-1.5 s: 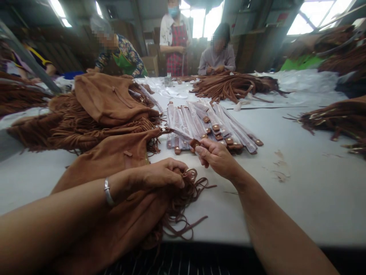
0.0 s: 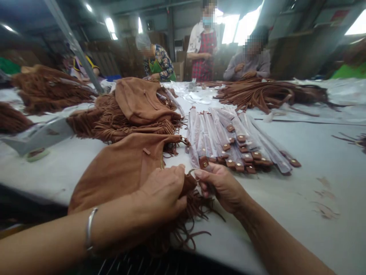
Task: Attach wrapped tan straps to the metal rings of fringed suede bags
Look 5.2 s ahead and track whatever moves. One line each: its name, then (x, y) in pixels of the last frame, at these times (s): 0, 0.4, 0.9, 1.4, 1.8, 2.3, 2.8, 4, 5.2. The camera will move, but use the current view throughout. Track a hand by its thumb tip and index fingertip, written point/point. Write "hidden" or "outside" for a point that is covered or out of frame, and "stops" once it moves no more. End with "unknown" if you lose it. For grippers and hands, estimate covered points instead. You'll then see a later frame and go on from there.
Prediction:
brown fringed suede bag: (123, 183) (128, 190) (128, 184) (129, 180) (128, 175) (128, 173) (132, 180) (131, 174) (122, 179)
plastic-wrapped tan strap: (196, 158) (199, 167) (198, 162) (192, 159) (190, 155) (195, 154) (197, 153) (205, 153) (209, 152)
left hand: (184, 194)/(183, 183) (176, 176)/(182, 170) (203, 183)/(191, 175) (195, 186)/(191, 186) (193, 175)/(186, 172) (194, 179)/(194, 174) (193, 164)/(195, 176) (194, 181)/(195, 189) (186, 184)/(196, 174)
right hand: (195, 169)/(201, 176) (201, 162)/(201, 169) (199, 161)/(199, 169) (196, 166)/(198, 177) (193, 159)/(194, 169) (200, 165)/(202, 171) (198, 167)/(199, 172) (201, 178)/(195, 176) (200, 179)/(199, 182)

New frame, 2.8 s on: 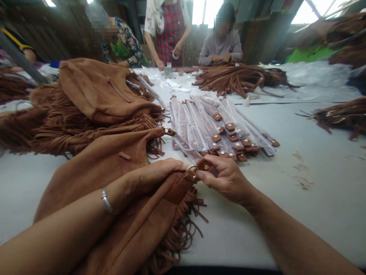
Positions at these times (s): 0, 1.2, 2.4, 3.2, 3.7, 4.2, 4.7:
brown fringed suede bag: (112, 202) (106, 202) (110, 202) (115, 203) (118, 201) (117, 203) (114, 193)
plastic-wrapped tan strap: (190, 153) (206, 151) (215, 145) (227, 143) (219, 147) (212, 159) (214, 155)
left hand: (186, 166)/(191, 179) (192, 187)/(194, 195) (182, 191)/(191, 174) (185, 206)/(191, 208) (186, 204)/(193, 210) (185, 220)/(195, 218) outside/(173, 223)
right hand: (195, 170)/(196, 175) (199, 181)/(191, 178) (196, 180)/(195, 183) (200, 195)/(196, 201) (192, 197)/(201, 203) (189, 206)/(208, 222) (233, 213)/(230, 212)

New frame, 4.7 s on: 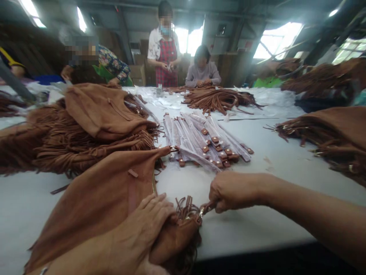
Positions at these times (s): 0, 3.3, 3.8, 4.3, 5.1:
brown fringed suede bag: (106, 210) (44, 95) stops
plastic-wrapped tan strap: (203, 163) (108, 78) stops
brown fringed suede bag: (337, 128) hidden (125, 178) (122, 168) (117, 148)

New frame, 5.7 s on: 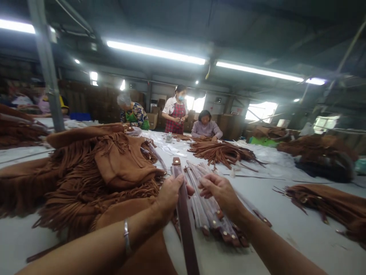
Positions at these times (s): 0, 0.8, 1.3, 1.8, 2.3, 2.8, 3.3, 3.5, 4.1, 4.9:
brown fringed suede bag: (134, 241) outside (137, 243) (142, 272) (169, 241) outside outside outside outside outside
plastic-wrapped tan strap: (184, 218) (233, 221) (247, 259) (234, 267) (244, 265) (228, 250) (216, 246) (216, 239) (216, 239) (215, 245)
left hand: (186, 172)/(187, 184) (178, 200)/(171, 199) (180, 205)/(176, 207) (186, 230)/(190, 206) (200, 245)/(194, 241) (193, 228)/(189, 228) (193, 232)/(192, 229) (193, 235)/(199, 218) (194, 242)/(197, 229) (194, 235)/(189, 233)
right hand: (199, 178)/(200, 184) (211, 214)/(207, 222) (190, 247)/(183, 248) (204, 231)/(199, 240) (220, 217)/(211, 233) (207, 228)/(212, 235) (206, 236)/(210, 243) (209, 231)/(211, 237) (202, 226)/(205, 233) (210, 241)/(215, 252)

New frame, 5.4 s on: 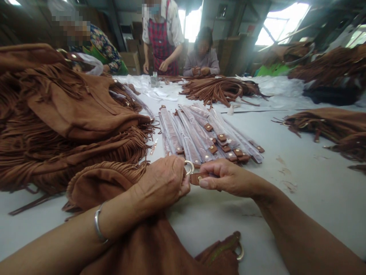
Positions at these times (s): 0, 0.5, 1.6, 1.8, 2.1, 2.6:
brown fringed suede bag: hidden hidden (131, 243) (128, 250) (88, 204) (61, 218)
plastic-wrapped tan strap: (206, 181) (202, 176) (200, 178) (198, 181) (204, 171) (202, 174)
left hand: (185, 174)/(182, 171) (184, 172)/(179, 171) (185, 182)/(180, 178) (186, 185)/(180, 180) (187, 179)/(181, 181) (185, 180)/(181, 180)
right hand: (198, 183)/(207, 187) (194, 175)/(201, 179) (192, 177)/(203, 180) (192, 177)/(202, 179) (194, 174)/(203, 179) (192, 176)/(202, 178)

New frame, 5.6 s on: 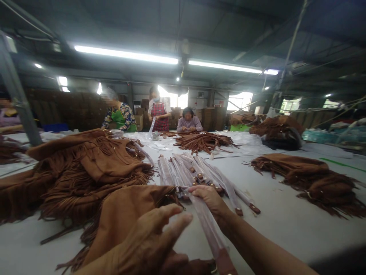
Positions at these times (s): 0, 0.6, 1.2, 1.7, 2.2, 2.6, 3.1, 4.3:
plastic-wrapped tan strap: (207, 222) (192, 213) (183, 203) (173, 190) (176, 192) (187, 194) (199, 202) (193, 200)
left hand: (185, 251)/(186, 218) outside/(203, 237) (180, 213)/(183, 210) (179, 197)/(180, 200) (182, 201)/(179, 199) (186, 208)/(185, 196) unknown
right hand: (194, 194)/(189, 191) (185, 186)/(185, 189) (183, 195)/(181, 193) (165, 195)/(162, 183) (176, 196)/(178, 210) (189, 199)/(190, 207) (188, 220)/(187, 221) (199, 193)/(195, 201)

